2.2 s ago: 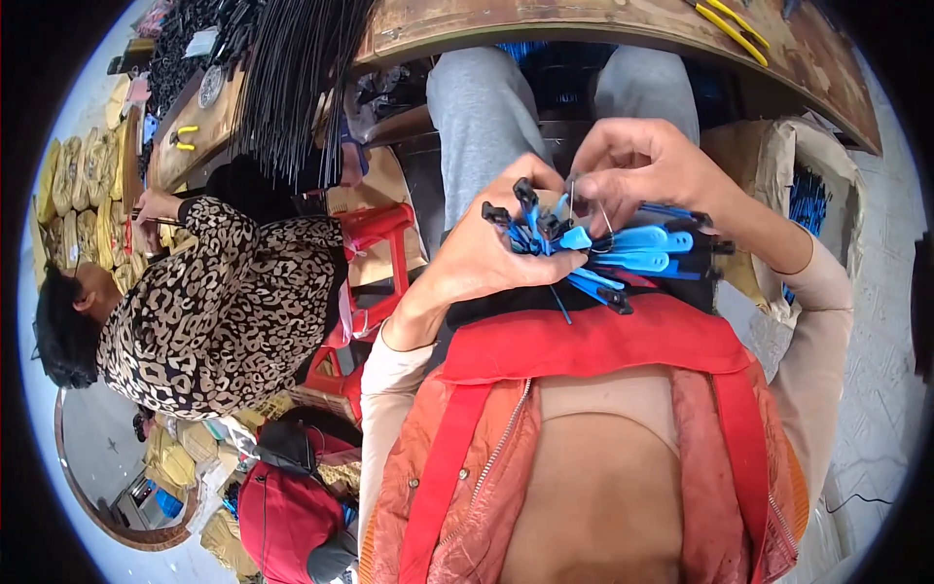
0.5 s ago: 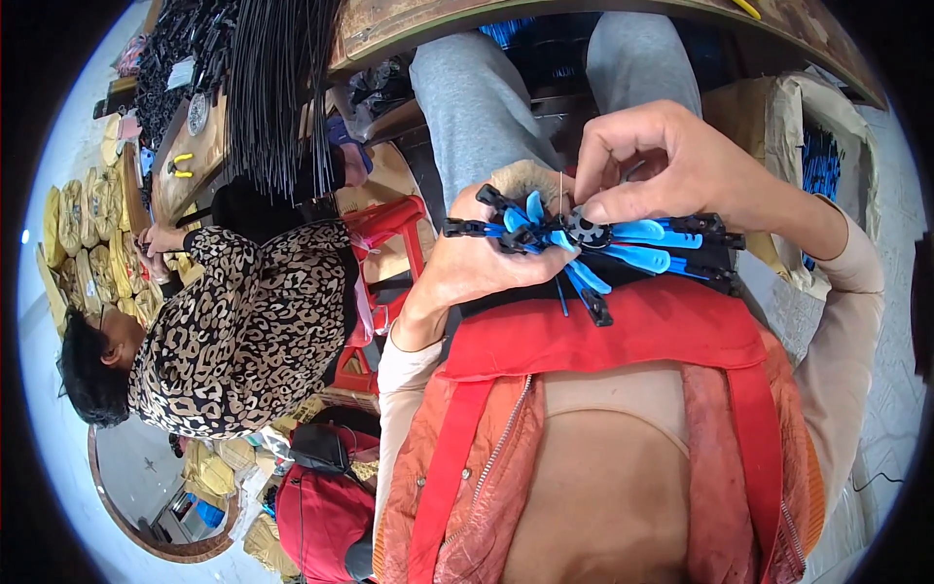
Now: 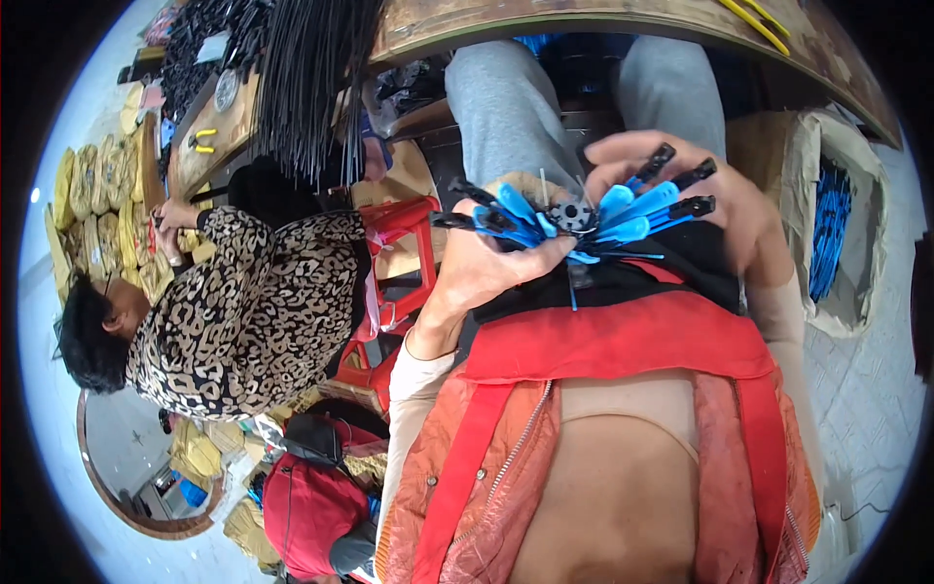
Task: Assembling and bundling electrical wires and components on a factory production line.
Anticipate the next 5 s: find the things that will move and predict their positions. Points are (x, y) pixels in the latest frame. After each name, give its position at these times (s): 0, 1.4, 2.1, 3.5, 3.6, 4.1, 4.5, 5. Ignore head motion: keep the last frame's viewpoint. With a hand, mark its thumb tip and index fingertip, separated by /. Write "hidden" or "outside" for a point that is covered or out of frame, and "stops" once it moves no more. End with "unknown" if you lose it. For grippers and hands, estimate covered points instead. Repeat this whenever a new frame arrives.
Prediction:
blue umbrella rib assembly with round hub: (575, 226) (643, 315) (591, 197) (608, 161) (609, 164) (594, 178) (576, 145) (546, 136)
yellow-handled pliers: (750, 20) (750, 20) (750, 20) (750, 20) (750, 20) (750, 20) (750, 20) outside
left hand: (567, 251)/(562, 219) (619, 311)/(610, 280) (542, 167)/(535, 119) (614, 178)/(589, 139) (612, 182)/(593, 142) (599, 182)/(587, 160) (589, 162)/(585, 142) (562, 138)/(566, 130)
right hand: (674, 255)/(592, 178) (661, 335)/(649, 299) (618, 211)/(590, 133) (711, 130)/(636, 106) (662, 128)/(615, 124) (601, 195)/(593, 183) (620, 184)/(614, 176) (711, 2)/outside

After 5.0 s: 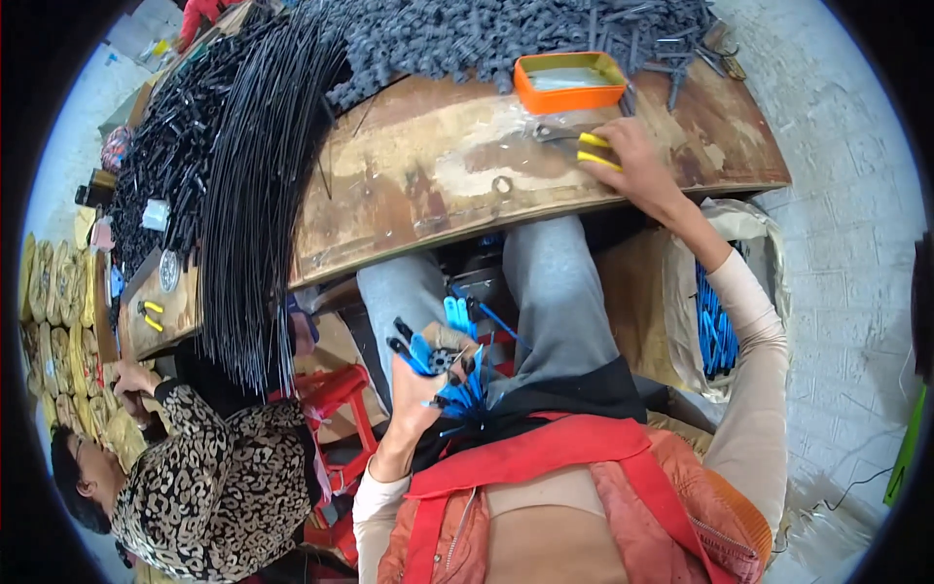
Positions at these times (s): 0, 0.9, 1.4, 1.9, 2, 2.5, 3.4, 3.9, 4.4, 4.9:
blue umbrella rib assembly with round hub: (450, 362) (475, 425) (469, 409) (467, 400) (461, 397) (449, 407) (437, 408) (443, 406) (301, 393) (582, 155)
yellow-handled pliers: (584, 145) (536, 421) (536, 408) (534, 389) (531, 386) (524, 401) (524, 390) (519, 399) (544, 195) (602, 142)
left hand: (463, 362)/(466, 352) (513, 440)/(503, 407) (504, 422)/(495, 384) (506, 417)/(497, 378) (502, 416)/(490, 377) (483, 426)/(475, 383) (471, 429)/(459, 393) (473, 431)/(457, 392) (264, 374)/(271, 349) (533, 8)/outside
right hand: (592, 161)/(595, 132) (564, 407)/(526, 388) (567, 426)/(540, 379) (569, 400)/(552, 362) (572, 387)/(548, 355) (541, 409)/(543, 390) (535, 409)/(537, 388) (511, 417)/(572, 424) (540, 227)/(556, 188) (673, 283)/(619, 174)

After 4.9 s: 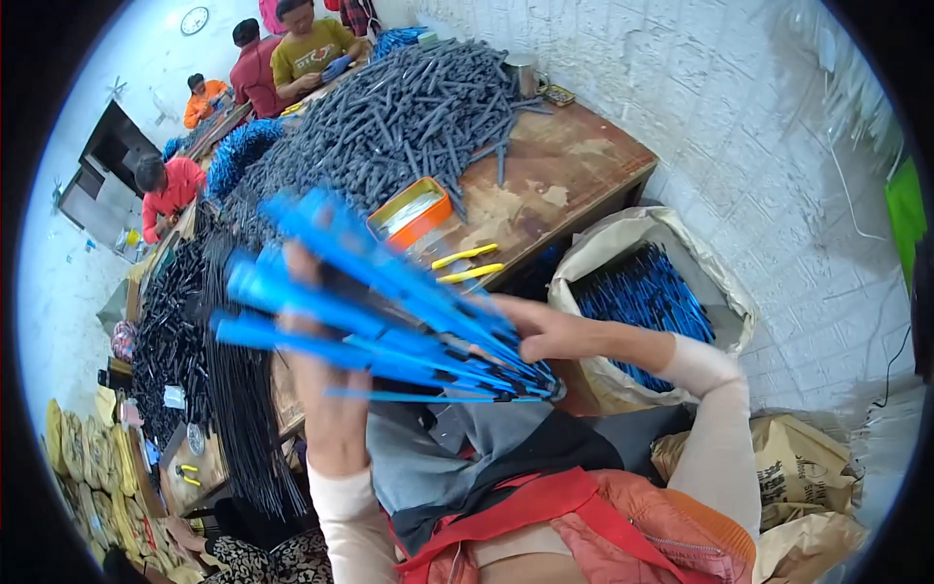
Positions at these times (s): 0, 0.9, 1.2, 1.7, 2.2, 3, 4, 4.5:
blue umbrella rib assembly with round hub: (387, 321) (604, 160) hidden hidden hidden hidden hidden (633, 158)
bunch of loose blue ribs with black tips: hidden hidden hidden (647, 339) (592, 387) (590, 361) (525, 317) (555, 300)
left hand: (297, 287)/(296, 228) (529, 331)/(536, 320) (613, 385)/(633, 366) (594, 391)/(609, 376) (586, 329)/(594, 330) (595, 319)/(591, 305) (525, 307)/(524, 300) (557, 282)/(550, 284)
right hand: (503, 365)/(458, 297) (669, 206)/(671, 193) (657, 324)/(661, 327) (658, 311)/(661, 320) (611, 366)/(612, 371) (601, 378)/(602, 383) (652, 281)/(651, 285) (587, 330)/(584, 315)

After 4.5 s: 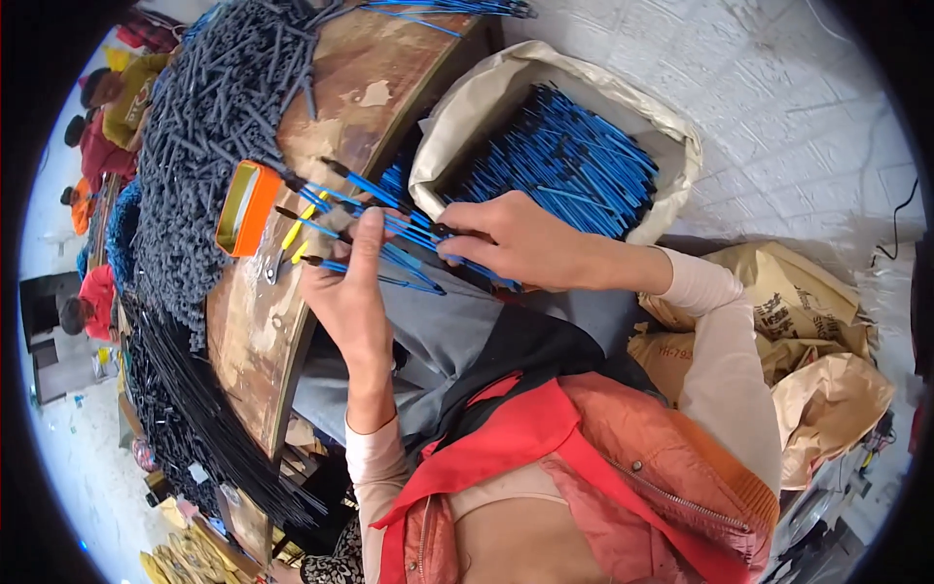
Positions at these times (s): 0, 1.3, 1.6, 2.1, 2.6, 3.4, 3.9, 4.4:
bunch of loose blue ribs with black tips: (382, 237) (374, 220) (359, 250) (327, 344) (367, 265) (377, 247) (311, 343) (342, 309)
left hand: (371, 216)/(365, 222) (382, 192)/(372, 159) (345, 215)/(344, 224) (290, 356)/(285, 320) (374, 219)/(368, 206) (369, 218)/(362, 210) (266, 345)/(253, 304) (347, 301)/(344, 282)
right hand: (444, 249)/(439, 229) (442, 160)/(416, 180) (411, 260)/(397, 270) (576, 126)/(578, 113) (516, 140)/(529, 135) (445, 230)/(436, 225) (499, 151)/(509, 161) (538, 189)/(547, 183)

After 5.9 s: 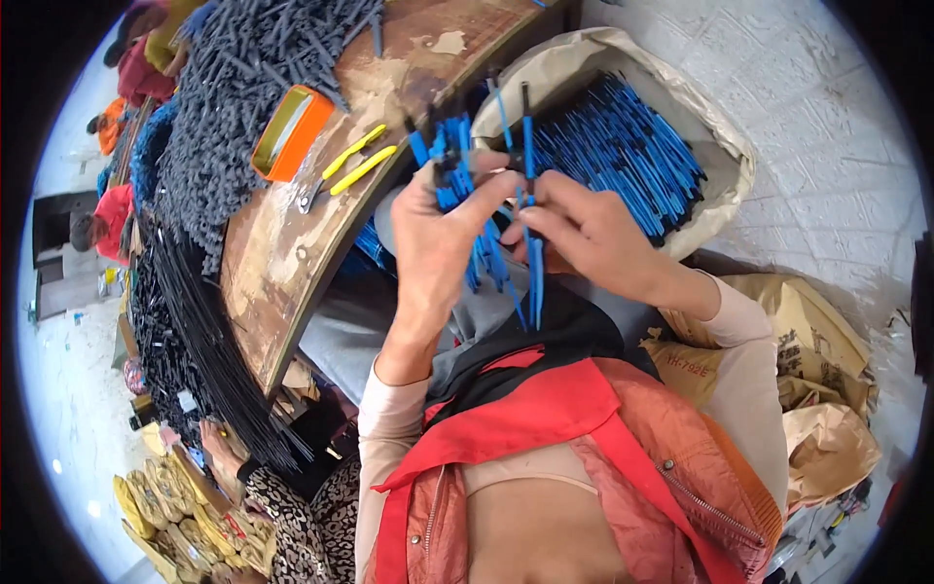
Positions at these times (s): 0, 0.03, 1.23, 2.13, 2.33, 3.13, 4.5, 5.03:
bunch of loose blue ribs with black tips: (474, 204) (472, 205) (398, 238) (396, 250) (379, 295) (312, 328) (290, 329) (287, 327)
left hand: (513, 187)/(500, 162) (505, 191)/(494, 169) (417, 237)/(419, 224) (375, 240)/(403, 235) (353, 321)/(352, 253) (300, 302)/(294, 283) (257, 327)/(284, 292) (274, 324)/(280, 284)
right hand: (532, 214)/(535, 212) (526, 221)/(534, 219) (601, 121)/(596, 130) (505, 304)/(492, 300) (534, 167)/(539, 176) (538, 103)/(537, 104) (311, 117)/(306, 112) (276, 116)/(274, 108)

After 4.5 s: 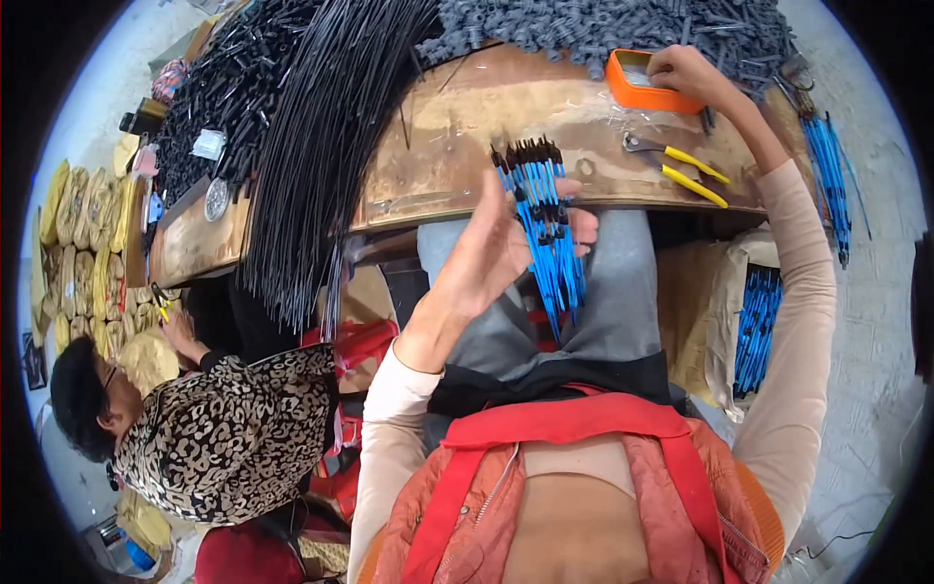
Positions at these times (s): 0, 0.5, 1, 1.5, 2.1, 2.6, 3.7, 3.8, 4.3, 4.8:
bunch of loose blue ribs with black tips: (544, 226) (555, 225) (547, 260) (540, 264) (522, 258) (547, 334) (546, 353) stops
left hand: (513, 182)/(573, 190) (571, 216)/(590, 183) (465, 210)/(571, 215) (452, 220)/(565, 219) (545, 196)/(550, 170) (566, 309)/(577, 296) (567, 327)/(576, 316) stops
right hand: (654, 83)/(651, 75) (672, 63)/(671, 55) (580, 275)/(570, 267) (564, 296)/(555, 288) (538, 395)/(534, 395) (615, 293)/(598, 279) (601, 310)/(587, 295) stops

